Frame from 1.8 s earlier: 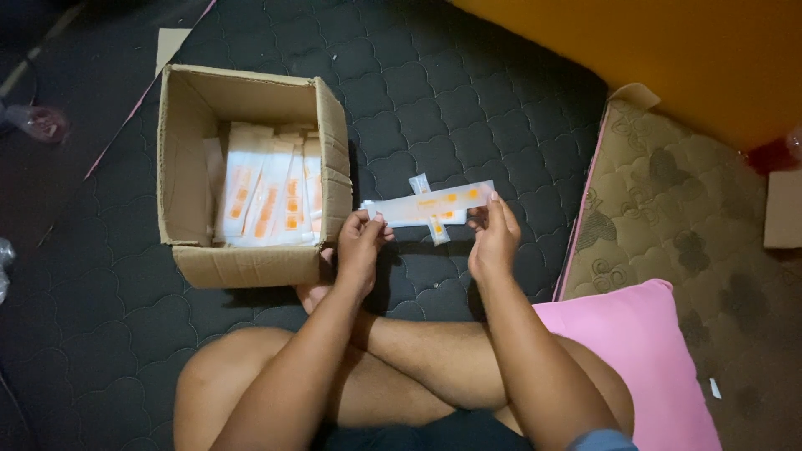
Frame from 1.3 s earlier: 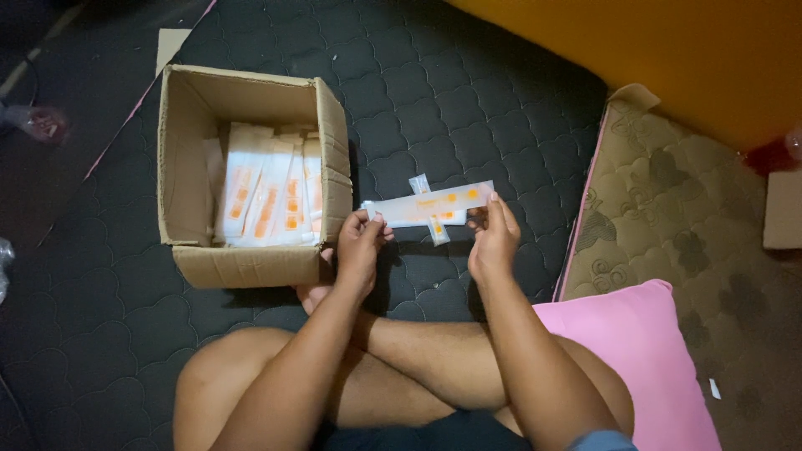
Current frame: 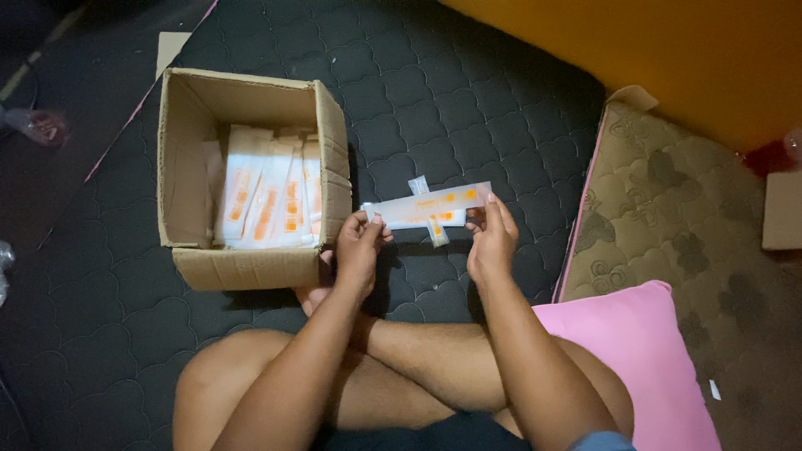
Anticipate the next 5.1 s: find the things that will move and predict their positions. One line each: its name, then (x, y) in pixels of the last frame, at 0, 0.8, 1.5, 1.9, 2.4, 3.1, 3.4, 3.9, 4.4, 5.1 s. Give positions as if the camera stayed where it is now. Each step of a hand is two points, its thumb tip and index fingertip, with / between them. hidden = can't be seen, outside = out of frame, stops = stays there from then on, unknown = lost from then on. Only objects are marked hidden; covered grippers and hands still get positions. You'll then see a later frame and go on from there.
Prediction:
translucent plastic sleeve with orange print: (430, 205) (430, 205) (415, 213) (432, 222) (418, 218) (428, 209) stops
right hand: (493, 201)/(483, 191) (488, 200)/(484, 189) (412, 231)/(410, 233) (404, 237)/(401, 231) (426, 225)/(418, 216) (493, 198)/(477, 183) stops

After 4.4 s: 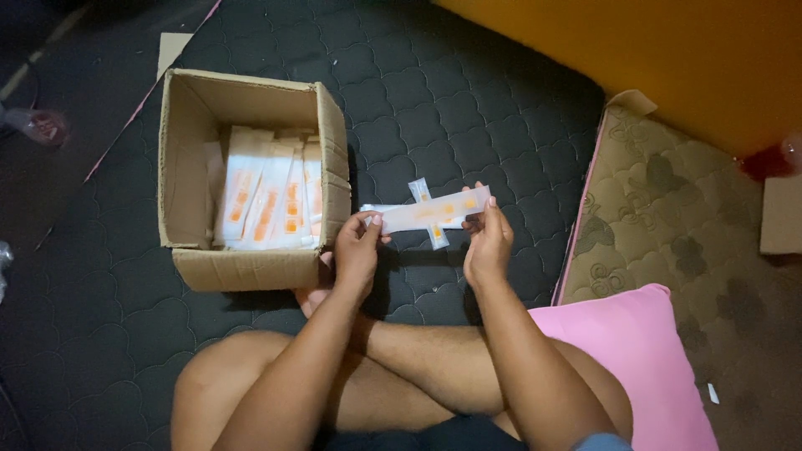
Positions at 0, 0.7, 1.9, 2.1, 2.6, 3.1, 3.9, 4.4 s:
translucent plastic sleeve with orange print: (429, 212) (430, 211) (415, 230) (402, 238) (393, 244) stops
left hand: (377, 217)/(381, 214) (377, 216)/(382, 212) (404, 229)/(403, 228) (389, 219)/(390, 219) (376, 212)/(378, 211) stops
right hand: (494, 201)/(478, 185) (494, 201)/(479, 186) (417, 230)/(414, 233) (409, 241)/(408, 248) (415, 300)/(413, 298) (417, 308)/(410, 301) stops

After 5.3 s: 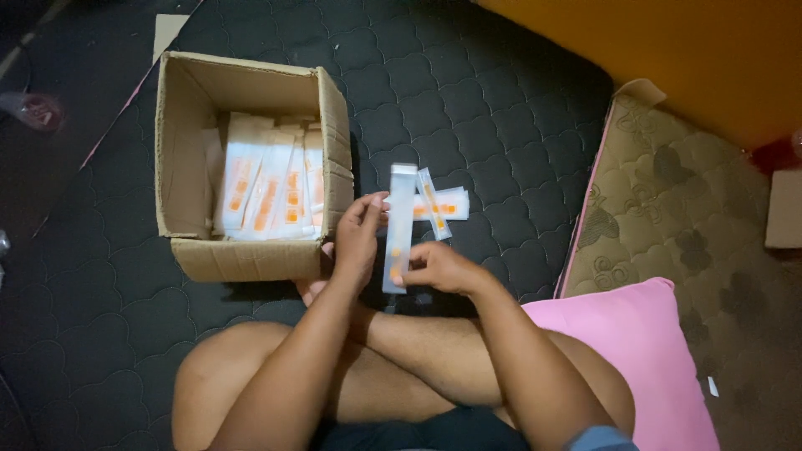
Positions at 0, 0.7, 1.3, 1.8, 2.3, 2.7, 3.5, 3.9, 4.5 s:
translucent plastic sleeve with orange print: (400, 228) (436, 209) (458, 198) stops
left hand: (376, 201)/(387, 197) (408, 223)/(409, 224) (399, 218)/(399, 219) (397, 217)/(398, 218) (395, 215)/(396, 217) stops
right hand: (397, 281)/(393, 276) (419, 221)/(417, 215) (515, 187)/(498, 180) stops

